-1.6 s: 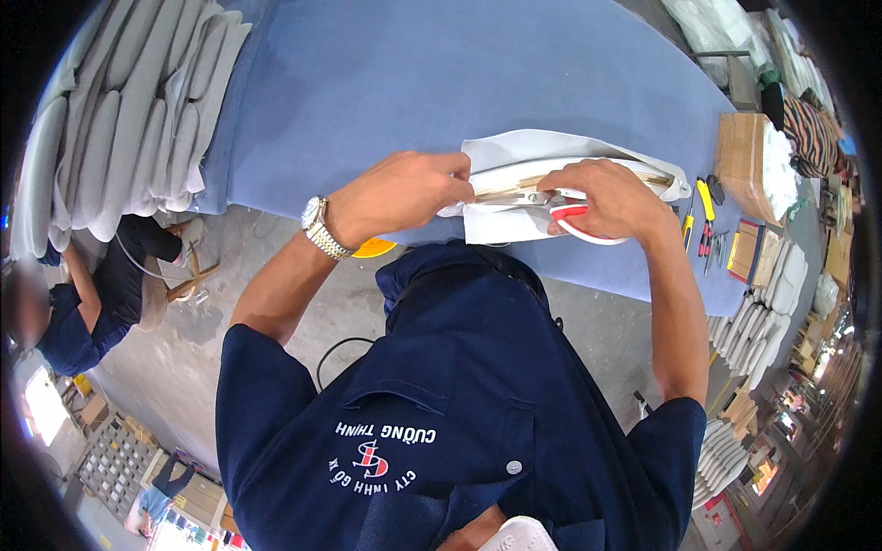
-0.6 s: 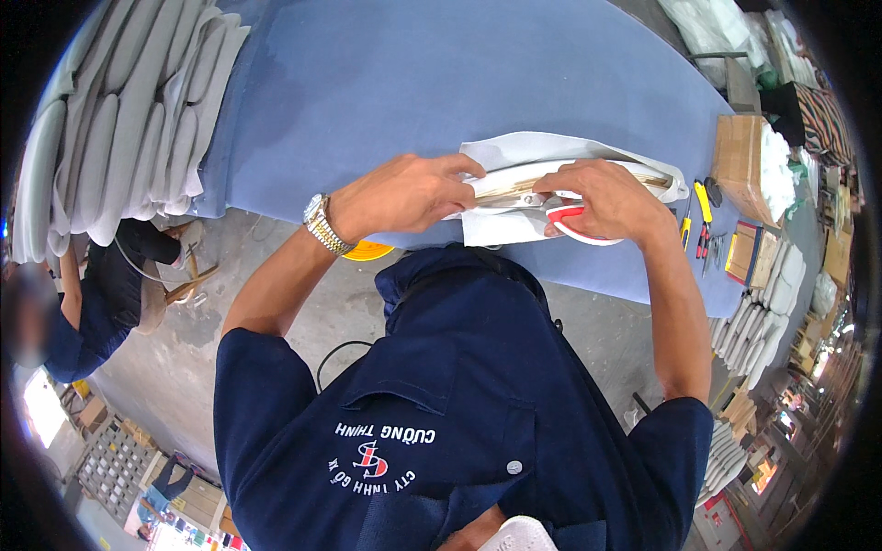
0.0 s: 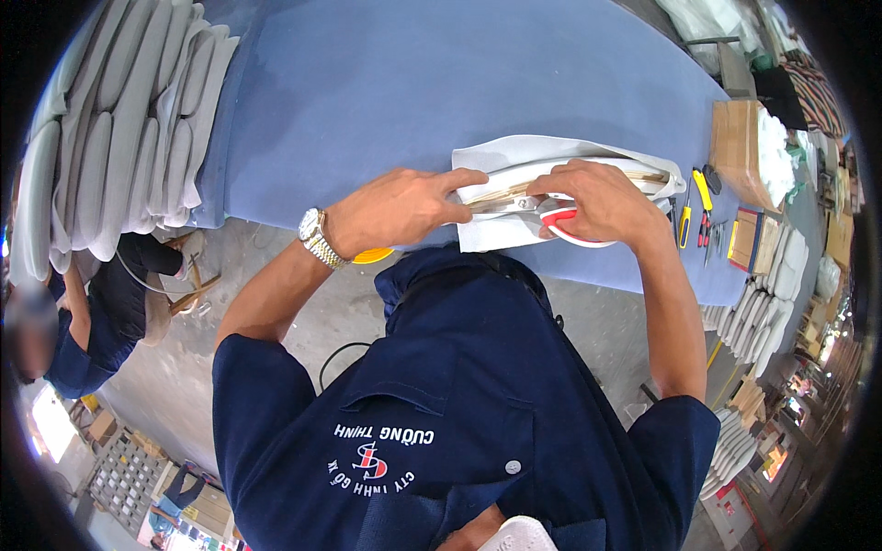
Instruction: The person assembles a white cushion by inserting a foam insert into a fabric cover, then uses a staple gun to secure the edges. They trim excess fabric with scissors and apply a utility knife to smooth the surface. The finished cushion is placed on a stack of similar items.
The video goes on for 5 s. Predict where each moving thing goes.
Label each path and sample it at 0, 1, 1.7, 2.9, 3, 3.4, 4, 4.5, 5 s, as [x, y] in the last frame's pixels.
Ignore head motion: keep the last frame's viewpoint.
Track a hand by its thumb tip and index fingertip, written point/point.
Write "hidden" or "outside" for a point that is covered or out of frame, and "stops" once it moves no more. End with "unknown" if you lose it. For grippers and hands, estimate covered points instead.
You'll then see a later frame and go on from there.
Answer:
grey fabric-covered cushion: [562, 185] [563, 190] [559, 191] [560, 185] [560, 186] [560, 184] [555, 176] [544, 178] [521, 185]
red and white scissors: [546, 211] [544, 226] [543, 226] [539, 220] [539, 221] [541, 211] [540, 202] [688, 231] [672, 277]
left hand: [444, 217]/[458, 216] [447, 210]/[449, 207] [449, 207]/[453, 202] [453, 200]/[456, 196] [455, 200]/[456, 195] [452, 198]/[458, 196] [448, 220]/[460, 170] [434, 212]/[437, 174] [412, 222]/[394, 187]
right hand: [563, 219]/[537, 192] [532, 248]/[535, 207] [533, 248]/[546, 214] [531, 243]/[543, 207] [531, 243]/[544, 207] [533, 235]/[539, 195] [537, 222]/[538, 187] [654, 232]/[675, 209] [662, 281]/[677, 272]

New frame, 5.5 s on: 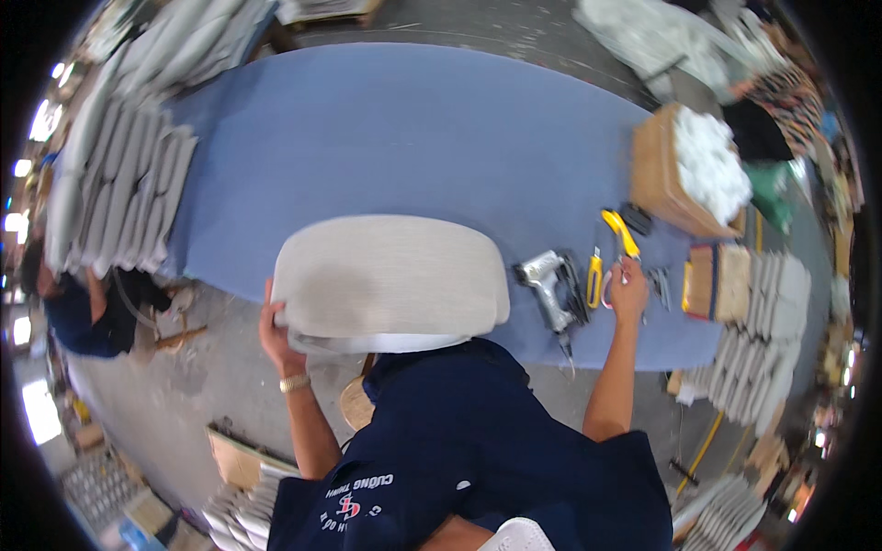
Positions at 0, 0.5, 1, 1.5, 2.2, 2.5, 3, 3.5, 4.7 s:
grey fabric-covered cushion: [391, 281] [389, 253] [389, 253] [389, 253] [388, 249] [392, 243] [365, 262] [355, 279] [348, 262]
left hand: [270, 305]/[277, 286] outside outside outside [302, 210]/[303, 207] [309, 209]/[315, 203] [320, 312]/[345, 291] [358, 329]/[333, 304] [337, 313]/[327, 280]
right hand: [608, 267]/[618, 259] [503, 296]/[505, 285] [542, 282]/[543, 279] [543, 277]/[542, 272] [511, 272]/[512, 277] [531, 255]/[530, 257] [458, 160]/[463, 138] [375, 346]/[371, 344] [339, 292]/[347, 296]

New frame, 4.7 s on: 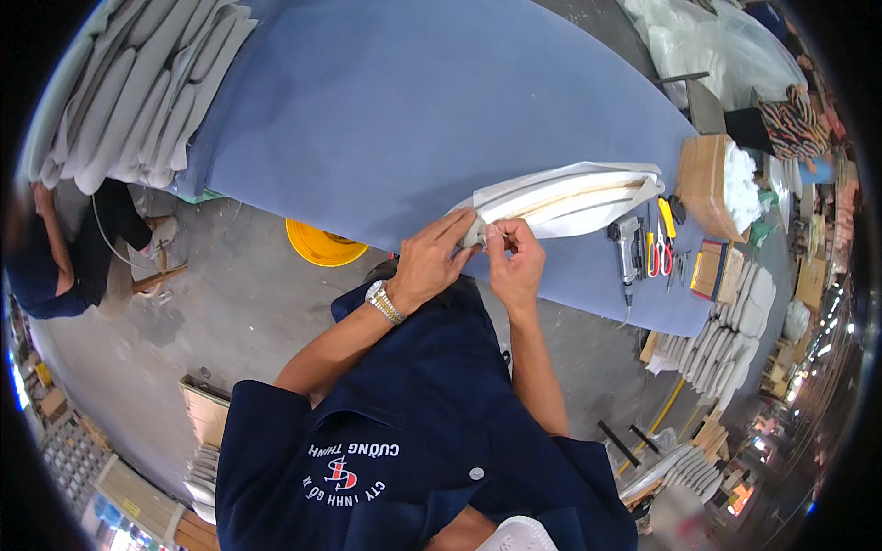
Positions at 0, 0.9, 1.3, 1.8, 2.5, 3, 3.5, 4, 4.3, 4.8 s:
grey fabric-covered cushion: [565, 201] [562, 185] [546, 171] [525, 136] [552, 154] [560, 165] [560, 172] [553, 172] [551, 184] [563, 190]
silver pneumatic staple gun: [627, 248] [627, 248] [627, 248] [627, 248] [619, 235] [605, 251] [564, 257] [553, 269] [556, 274] [563, 272]
left hand: [471, 249]/[472, 211] [459, 234]/[456, 205] [429, 226]/[436, 215] [454, 244]/[445, 227] [499, 236]/[469, 210] [507, 242]/[474, 205] [502, 254]/[483, 204] [501, 267]/[484, 209] [504, 271]/[488, 216] [500, 262]/[483, 212]
right hand: [489, 227]/[492, 232] [473, 234]/[479, 241] [453, 235]/[456, 238] [489, 245]/[492, 245] [612, 255]/[629, 237] [596, 265]/[600, 249] [553, 281]/[551, 260] [550, 289]/[539, 262] [549, 287]/[544, 269] [554, 292]/[548, 269]

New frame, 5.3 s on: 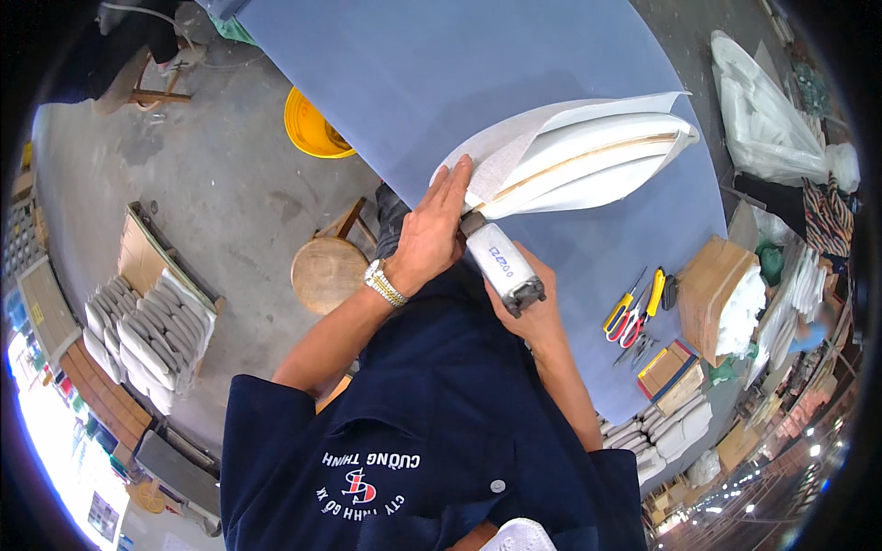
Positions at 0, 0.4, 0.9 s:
silver pneumatic staple gun: [502, 264] [541, 286] [693, 382]
left hand: [455, 228]/[467, 159] [471, 225]/[477, 164] [467, 213]/[465, 157]
right hand: [487, 280]/[492, 253] [523, 294]/[541, 276] [684, 385]/[706, 344]

